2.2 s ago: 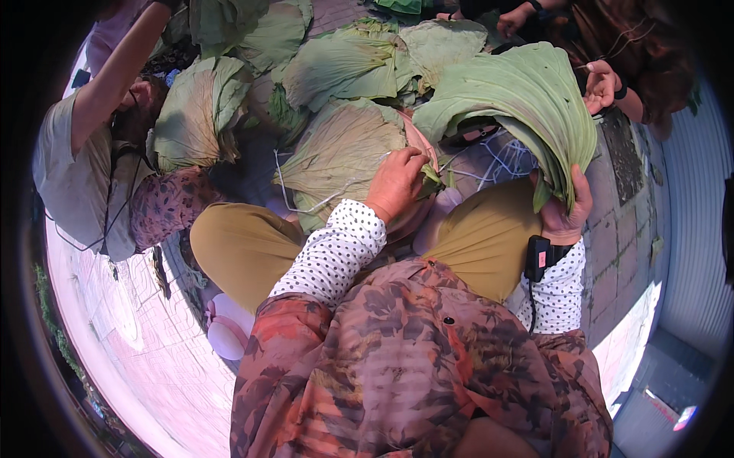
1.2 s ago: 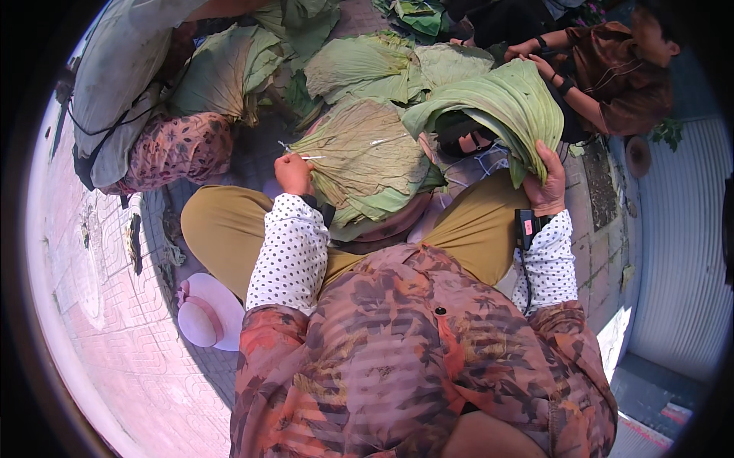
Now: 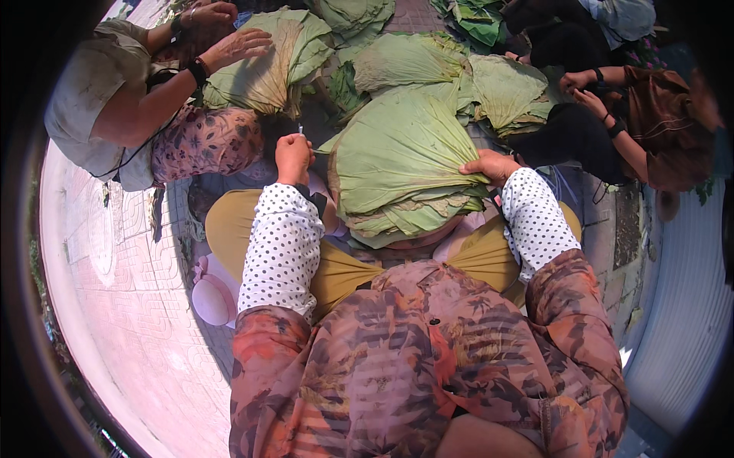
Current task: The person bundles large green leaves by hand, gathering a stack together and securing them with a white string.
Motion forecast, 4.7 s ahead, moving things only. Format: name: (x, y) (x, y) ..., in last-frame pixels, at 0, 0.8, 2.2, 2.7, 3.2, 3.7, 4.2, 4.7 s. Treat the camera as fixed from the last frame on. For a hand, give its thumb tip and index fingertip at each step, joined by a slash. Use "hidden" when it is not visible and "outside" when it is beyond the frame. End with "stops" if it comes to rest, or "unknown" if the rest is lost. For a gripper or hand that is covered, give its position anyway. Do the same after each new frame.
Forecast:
stack of large green leaves: (401, 149) (401, 160) (408, 163) (409, 162) (409, 162) (407, 164) (411, 163) (418, 162)
white string: (302, 131) (321, 130) (373, 86) (377, 84) (378, 84) (377, 85) (374, 85) (371, 84)
left hand: (303, 136)/(308, 138) (315, 134)/(317, 133) (362, 103)/(366, 104) stops
right hand: (461, 169)/(454, 162) (456, 181)/(449, 164) (460, 188)/(457, 173) (460, 187)/(456, 172) (459, 189)/(456, 172) (459, 189)/(455, 173) (461, 188)/(456, 173) (471, 181)/(464, 170)

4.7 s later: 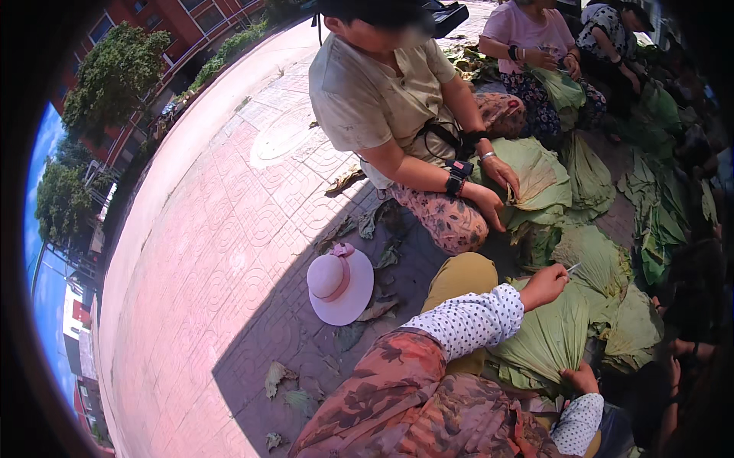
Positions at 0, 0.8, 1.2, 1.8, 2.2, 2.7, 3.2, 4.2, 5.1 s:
white string: (571, 269) (564, 268) (563, 272) (564, 274) (573, 281) (586, 311) (603, 316) (611, 314) (604, 320)
left hand: (565, 278)/(563, 279) (557, 279)/(554, 281) (556, 283)/(554, 286) (556, 284)/(556, 285) (561, 291)/(559, 292) (577, 322)/(576, 320) (595, 317)/(592, 322) (604, 313)/(604, 313) (601, 318)/(601, 317)
right hand: (563, 373)/(565, 362) (560, 358)/(565, 347) (549, 366)/(554, 354) (554, 359)/(560, 352) (578, 336)/(585, 324) (583, 322)/(582, 322) (601, 317)/(600, 315) (614, 317)/(610, 311) (610, 325)/(611, 320)

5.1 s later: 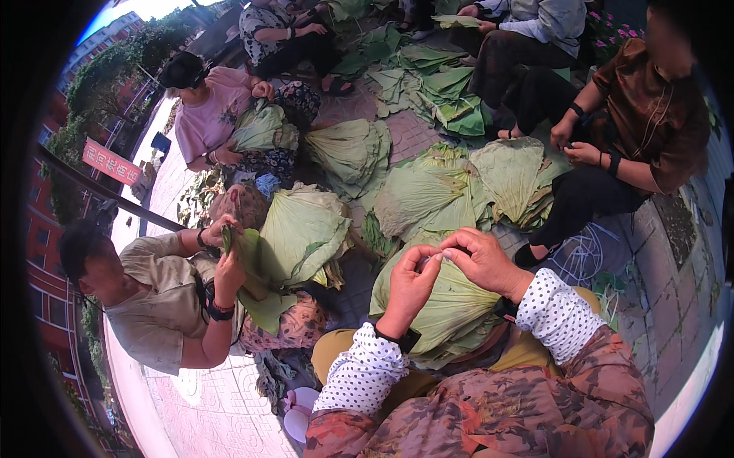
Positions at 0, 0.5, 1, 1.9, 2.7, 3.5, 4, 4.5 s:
white string: (442, 255) (439, 258) (439, 262) (445, 267) (448, 269) stops
left hand: (439, 256)/(439, 254) (435, 257)/(435, 256) (436, 260)/(437, 260) (444, 265)/(443, 267) (444, 268)/(446, 270) (442, 270)/(443, 271) (431, 261)/(432, 260) (436, 267)/(437, 267)
right hand: (450, 254)/(447, 248) (446, 259)/(451, 253) (451, 266)/(451, 259) (455, 272)/(457, 262) (456, 271)/(458, 261) (454, 273)/(452, 266) (455, 258)/(451, 249) (452, 271)/(451, 265)

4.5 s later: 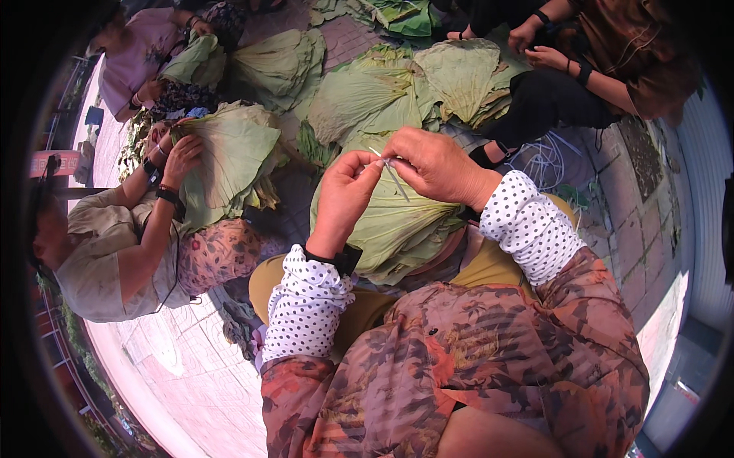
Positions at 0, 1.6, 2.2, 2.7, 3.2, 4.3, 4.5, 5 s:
white string: (390, 169) (402, 163) (385, 151) (392, 158) (394, 161) (398, 161) (396, 162) (395, 168)
left hand: (378, 162)/(380, 162) (394, 168)/(393, 165) (382, 156)/(382, 159) (385, 160)/(385, 162) (388, 159)/(390, 163) (397, 162)/(393, 168) (395, 165)/(391, 169) (395, 169)/(388, 172)
right hand: (398, 164)/(396, 156) (400, 150)/(405, 151) (390, 151)/(389, 151) (395, 155)/(391, 152) (398, 154)/(400, 154) (405, 160)/(405, 153) (402, 162)/(403, 155) (404, 173)/(400, 163)

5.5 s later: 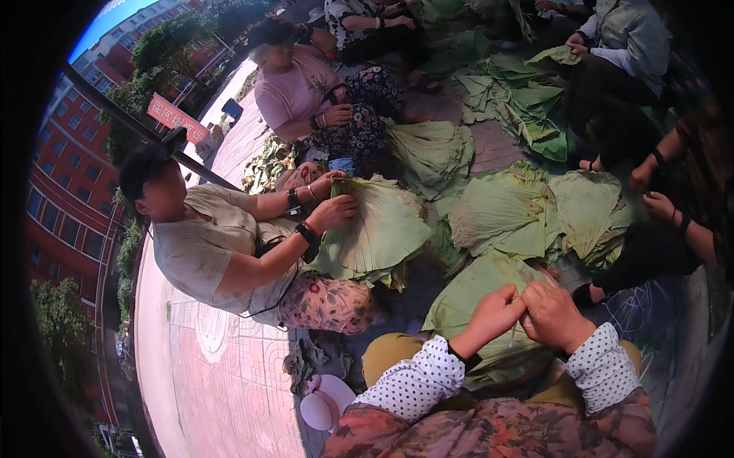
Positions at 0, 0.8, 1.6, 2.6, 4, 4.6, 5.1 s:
white string: (517, 310) (522, 313) (522, 297) stops
left hand: (523, 300)/(512, 306) (520, 300)/(517, 304) (522, 300)/(523, 299) (519, 293)/(520, 295) (522, 291)/(523, 292) (523, 294)/(527, 295) (517, 296)/(522, 301)
right hand: (528, 313)/(532, 302) (527, 302)/(524, 296) (528, 299)/(530, 293) (526, 287)/(529, 289) (528, 286)/(530, 286) (528, 286)/(531, 287) (524, 293)/(529, 296)

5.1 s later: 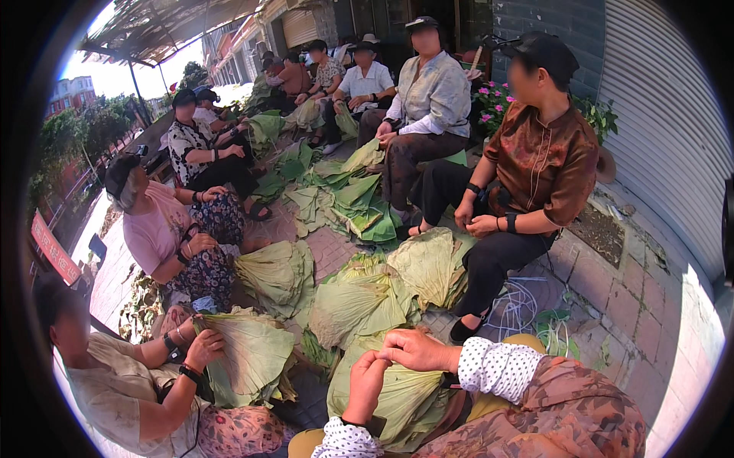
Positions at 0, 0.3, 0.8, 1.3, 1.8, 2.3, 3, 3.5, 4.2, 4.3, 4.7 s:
white string: (383, 357) (383, 357) (383, 356) (383, 357) (385, 351) (364, 345) (320, 352) (325, 362) (380, 361) (383, 363) (436, 367)
left hand: (383, 360)/(390, 361) (384, 360)/(391, 363) (385, 359)/(391, 360) (384, 358)/(390, 361) (383, 355)/(380, 353) (363, 356)/(365, 358) (325, 366)/(327, 366) (330, 371)/(331, 372) (379, 370)/(379, 373) (383, 371)/(382, 373) (435, 395)/(418, 367)
right hand: (383, 354)/(391, 354) (384, 356)/(392, 355) (384, 352)/(391, 353) (383, 354)/(389, 353) (388, 338)/(392, 341) (534, 269)/(540, 229) (490, 307)/(483, 302) (453, 362)/(450, 359) (456, 377)/(453, 376) (452, 381)/(450, 379) (444, 383)/(442, 382)

